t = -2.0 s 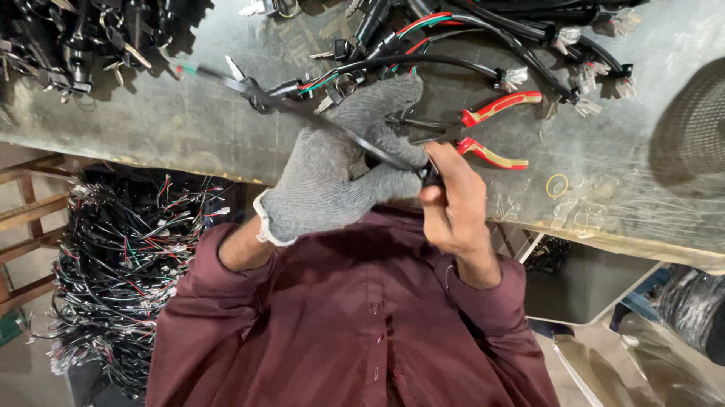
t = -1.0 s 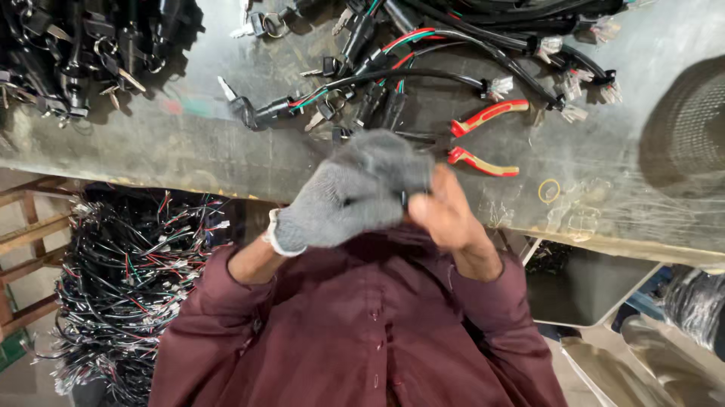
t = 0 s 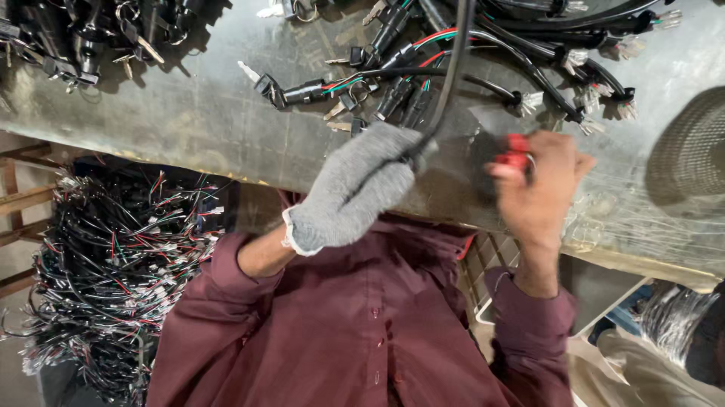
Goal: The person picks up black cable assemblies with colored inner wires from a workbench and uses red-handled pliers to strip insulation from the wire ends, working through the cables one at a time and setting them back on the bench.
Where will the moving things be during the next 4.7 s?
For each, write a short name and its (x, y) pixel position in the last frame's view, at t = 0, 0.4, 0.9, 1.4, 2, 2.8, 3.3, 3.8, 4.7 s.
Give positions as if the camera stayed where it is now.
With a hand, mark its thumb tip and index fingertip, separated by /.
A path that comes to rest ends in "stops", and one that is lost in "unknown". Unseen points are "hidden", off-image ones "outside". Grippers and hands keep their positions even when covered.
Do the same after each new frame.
red-handled pliers: (507, 156) (453, 184) (453, 181) (453, 195) (439, 195) (470, 146) stops
black cable with key switch: (445, 99) (485, 180) (474, 137) (471, 136) (491, 213) (327, 87) outside stops
black cable with key switch: hidden hidden hidden hidden hidden hidden (491, 74) (379, 220) (529, 293)
left hand: (403, 175)/(422, 147) (423, 230)/(428, 149) (425, 217)/(417, 130) (392, 197)/(414, 155) (417, 267)/(458, 193) (250, 89)/(187, 14) (395, 169)/(397, 101) (395, 186)/(411, 156) (468, 307)/(476, 285)
right hand: (491, 164)/(518, 149) (437, 178)/(447, 164) (429, 176)/(446, 156) (433, 196)/(455, 183) (405, 187)/(433, 183) (472, 65)/(463, 32) (443, 135)/(440, 127) (370, 280)/(358, 259) outside/(717, 334)

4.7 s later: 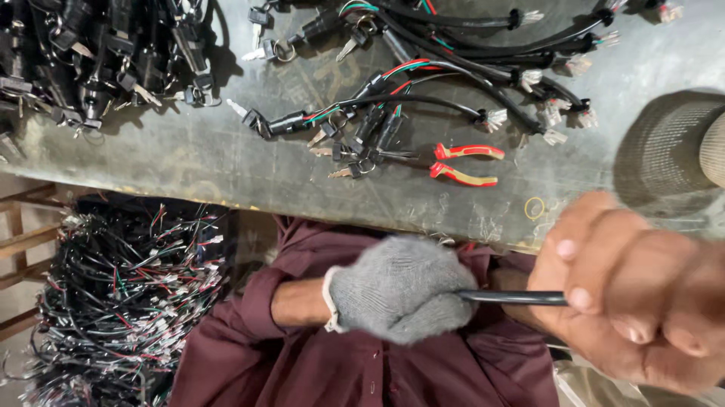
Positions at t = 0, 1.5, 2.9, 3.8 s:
black cable with key switch: (510, 297) (303, 165) (367, 155) (441, 106)
left hand: (458, 317)/(465, 294) (392, 204)/(383, 167) (390, 246)/(402, 217) (412, 198)/(413, 140)
right hand: (693, 329)/(674, 321) (412, 207)/(409, 173) (395, 230)/(365, 190) (415, 187)/(430, 166)

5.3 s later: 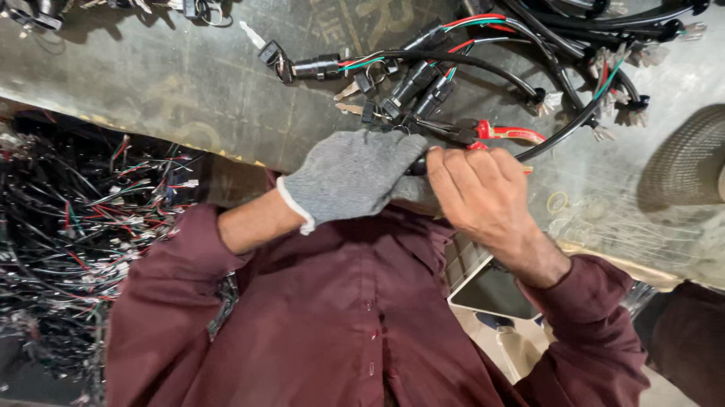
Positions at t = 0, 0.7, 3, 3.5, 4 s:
left hand: (396, 182)/(421, 138) (391, 156)/(387, 150) (367, 150)/(368, 114) (373, 157)/(370, 118) (378, 157)/(377, 120)

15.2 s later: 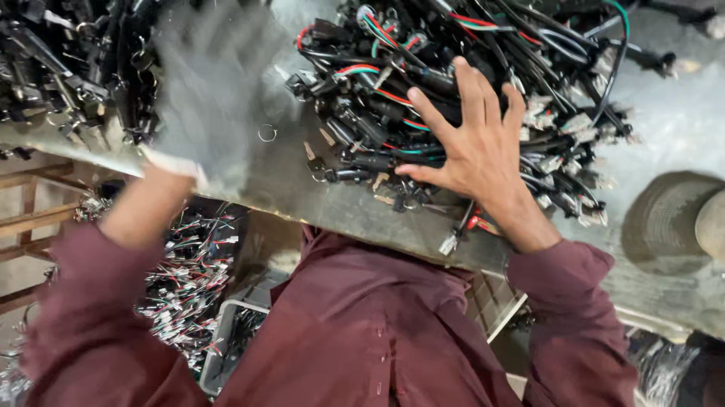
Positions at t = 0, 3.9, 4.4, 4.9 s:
bunch of black cables with colored wires: (453, 96) (466, 85) stops
left hand: (280, 112)/(277, 51) (393, 156)/(413, 105) (387, 137)/(417, 113) (400, 153)/(420, 106)

